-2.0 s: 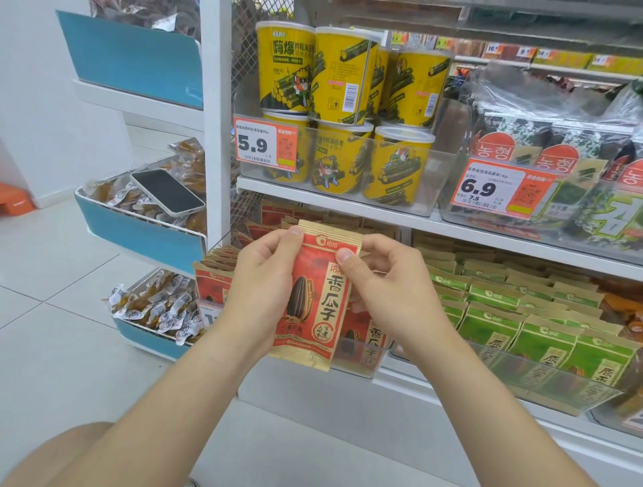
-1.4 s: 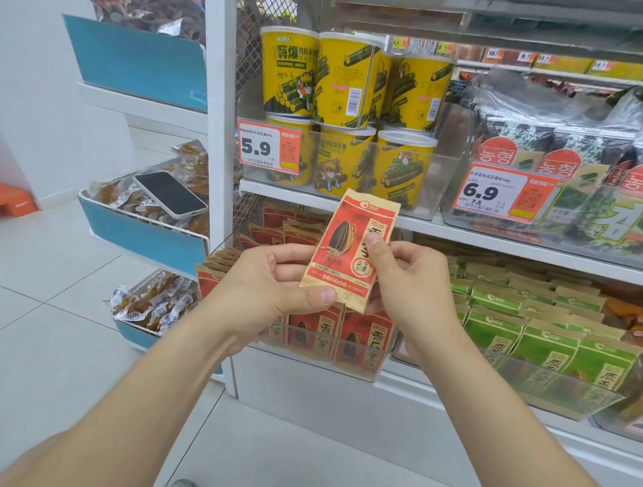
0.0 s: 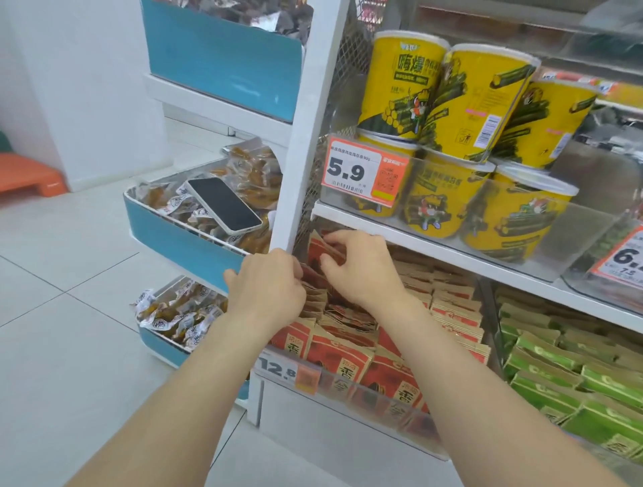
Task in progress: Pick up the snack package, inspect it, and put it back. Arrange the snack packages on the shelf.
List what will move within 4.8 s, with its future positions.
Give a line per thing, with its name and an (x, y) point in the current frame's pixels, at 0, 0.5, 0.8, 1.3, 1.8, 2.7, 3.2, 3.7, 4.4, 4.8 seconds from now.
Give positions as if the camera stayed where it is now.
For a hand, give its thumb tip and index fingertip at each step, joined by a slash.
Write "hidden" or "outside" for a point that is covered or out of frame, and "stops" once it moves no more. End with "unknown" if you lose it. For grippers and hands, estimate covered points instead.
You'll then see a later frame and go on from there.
red and tan sunflower seed packet: hidden hidden hidden hidden hidden hidden hidden hidden (327, 248) (415, 244)
left hand: (284, 274)/(300, 272) (295, 274)/(294, 299) (295, 276)/(287, 301) (304, 276)/(291, 297) (314, 274)/(302, 284) (338, 356)/(350, 363) (322, 409)/(334, 403) (329, 395)/(331, 390) (361, 370)/(329, 354) (351, 314)/(355, 311)
right hand: (329, 254)/(322, 250) (332, 269)/(331, 277) (314, 277)/(324, 273) (321, 276)/(326, 265) (316, 264)/(312, 278) (329, 258)/(330, 282) (335, 256)/(343, 279) (336, 260)/(334, 275) (361, 242)/(353, 242) (470, 238)/(478, 241)

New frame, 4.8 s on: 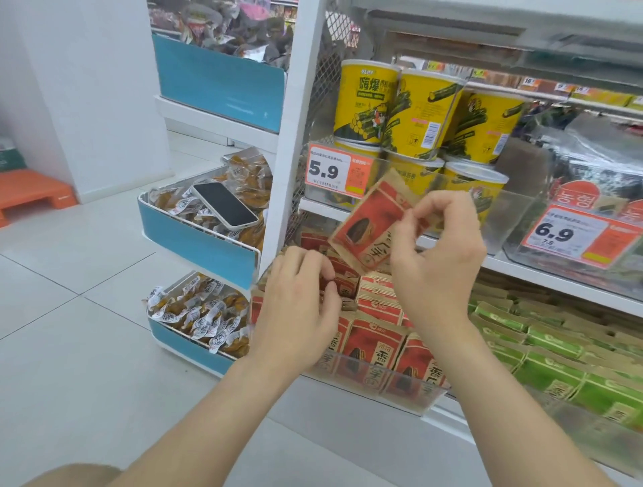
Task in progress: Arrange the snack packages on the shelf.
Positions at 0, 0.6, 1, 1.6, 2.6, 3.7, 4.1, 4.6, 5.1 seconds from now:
red and tan sunflower seed packet: (373, 223) (400, 329) (413, 334) (412, 329) (420, 268) (411, 276) (399, 272) (399, 282) (398, 282)
left hand: (329, 284)/(332, 280) (368, 287)/(389, 281) (433, 288)/(411, 284) (405, 286)/(419, 302) (405, 300)/(407, 314) (404, 299)/(405, 275) (378, 290)/(387, 267) (372, 302)/(380, 262) (373, 327)/(390, 262)
right hand: (414, 217)/(417, 218) (432, 272)/(411, 275) (429, 285)/(413, 282) (427, 285)/(419, 291) (425, 279)/(423, 316) (396, 315)/(395, 309) (415, 303)/(438, 272) (412, 316)/(417, 304) (414, 314)/(414, 303)

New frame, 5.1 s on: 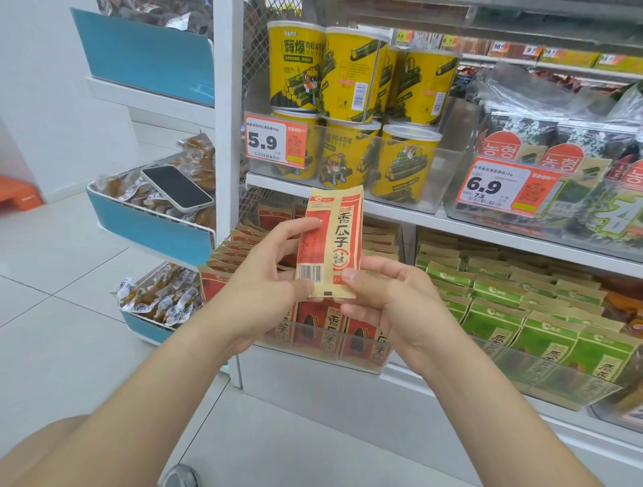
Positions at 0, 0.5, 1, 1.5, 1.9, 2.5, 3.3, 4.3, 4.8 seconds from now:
red and tan sunflower seed packet: (331, 243) (309, 321) (318, 302) (333, 304) (320, 305) (312, 279) (343, 233) (328, 245) (322, 256)
left hand: (310, 289)/(322, 225) (299, 240)/(309, 238) (300, 230)/(321, 249) (342, 260)/(340, 255) (323, 248)/(334, 263) (311, 229)/(315, 246) (331, 257)/(328, 272) (305, 253)/(324, 245) (291, 243)/(316, 244)
right hand: (344, 272)/(349, 263) (329, 283)/(330, 299) (346, 261)/(335, 276) (348, 251)/(338, 258) (343, 263)/(338, 264) (305, 297)/(323, 282) (346, 254)/(339, 275) (342, 263)/(361, 232) (340, 242)/(355, 232)

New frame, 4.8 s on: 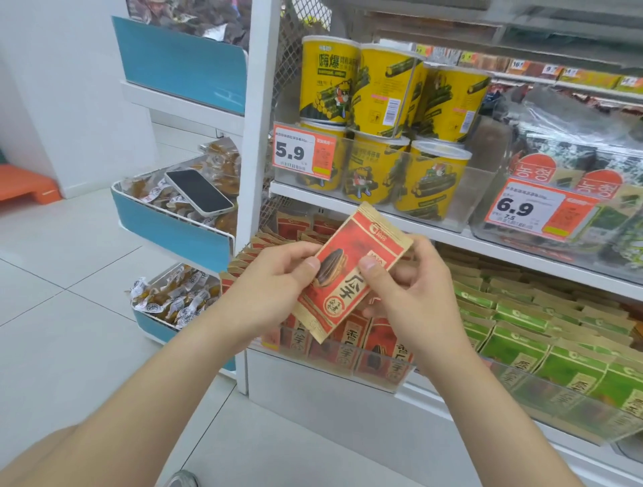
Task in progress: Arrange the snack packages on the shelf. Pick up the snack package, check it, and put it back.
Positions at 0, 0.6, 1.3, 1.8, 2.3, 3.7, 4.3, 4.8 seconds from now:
red and tan sunflower seed packet: (347, 270) (276, 209) (276, 224) hidden hidden hidden hidden hidden
red and tan sunflower seed packet: hidden hidden hidden hidden (271, 218) (401, 312) (389, 301) (371, 281)
left hand: (316, 255)/(341, 258) (249, 251)/(253, 252) (254, 250)/(256, 262) (256, 249)/(258, 260) (254, 248)/(251, 258) (411, 247)/(395, 261) (385, 246)/(392, 274) (356, 233)/(374, 247)
right hand: (366, 257)/(381, 248) (294, 211)/(303, 211) (284, 232)/(287, 236) (279, 212)/(289, 231) (306, 248)/(286, 230) (426, 252)/(423, 281) (410, 244)/(397, 264) (376, 289)/(391, 279)

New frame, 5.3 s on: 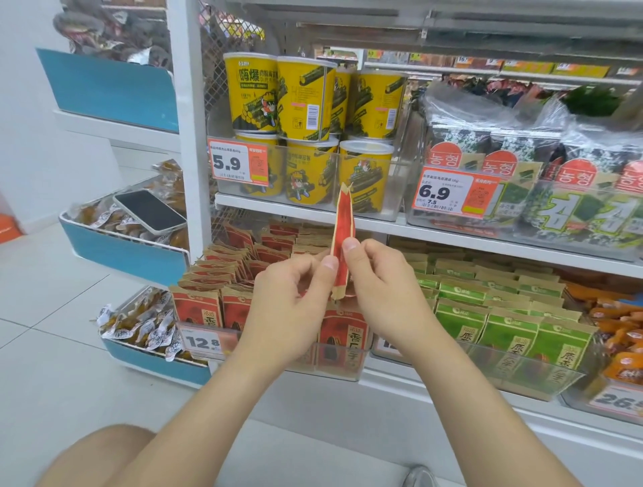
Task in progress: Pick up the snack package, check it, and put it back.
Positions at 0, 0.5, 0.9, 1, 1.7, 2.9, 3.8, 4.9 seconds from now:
red and tan sunflower seed packet: (343, 239) (334, 231) (315, 245) (321, 254) (328, 300) (335, 253) (350, 230) (332, 258)
left hand: (331, 253)/(334, 289) (321, 241)/(336, 262) (313, 254)/(317, 232) (307, 256)/(320, 235) (339, 268)/(316, 260) (324, 261)/(315, 266) (333, 280)/(314, 264) (328, 270)/(304, 287)
right hand: (348, 235)/(347, 274) (337, 250)/(330, 274) (310, 294)/(321, 292) (319, 281)/(340, 264) (345, 252)/(347, 284) (351, 252)/(348, 245) (344, 272)/(363, 230) (333, 312)/(334, 260)

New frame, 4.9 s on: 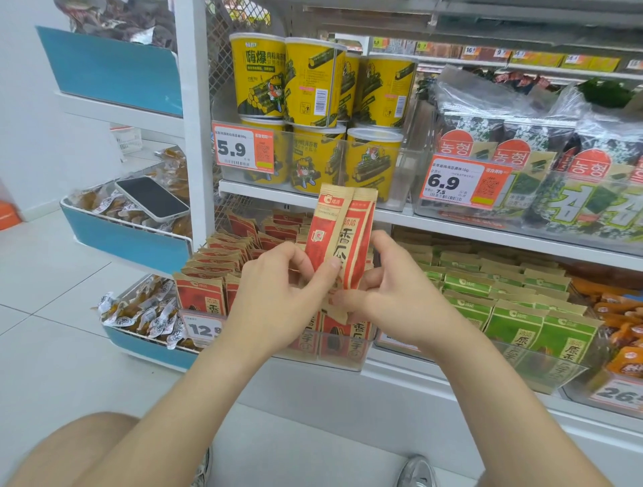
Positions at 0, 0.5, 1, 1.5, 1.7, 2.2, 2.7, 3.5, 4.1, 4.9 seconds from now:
red and tan sunflower seed packet: (340, 246) (329, 250) (331, 279) (319, 257) (319, 236) (332, 222) (320, 231) (310, 268) (253, 258) (241, 207)
left hand: (335, 258)/(310, 275) (316, 238)/(322, 264) (328, 253)/(330, 276) (312, 234)/(319, 261) (319, 230)/(311, 258) (319, 251)/(337, 265) (325, 244)/(301, 239) (284, 231)/(314, 241) (231, 212)/(250, 236) (200, 289)/(212, 255)
right hand: (339, 301)/(341, 249) (321, 271)/(336, 277) (349, 244)/(352, 254) (322, 271)/(335, 267) (311, 280)/(329, 278) (346, 245)/(337, 266) (340, 250)/(341, 277) (337, 253)/(330, 257) (268, 253)/(275, 223) (252, 215)/(256, 211)

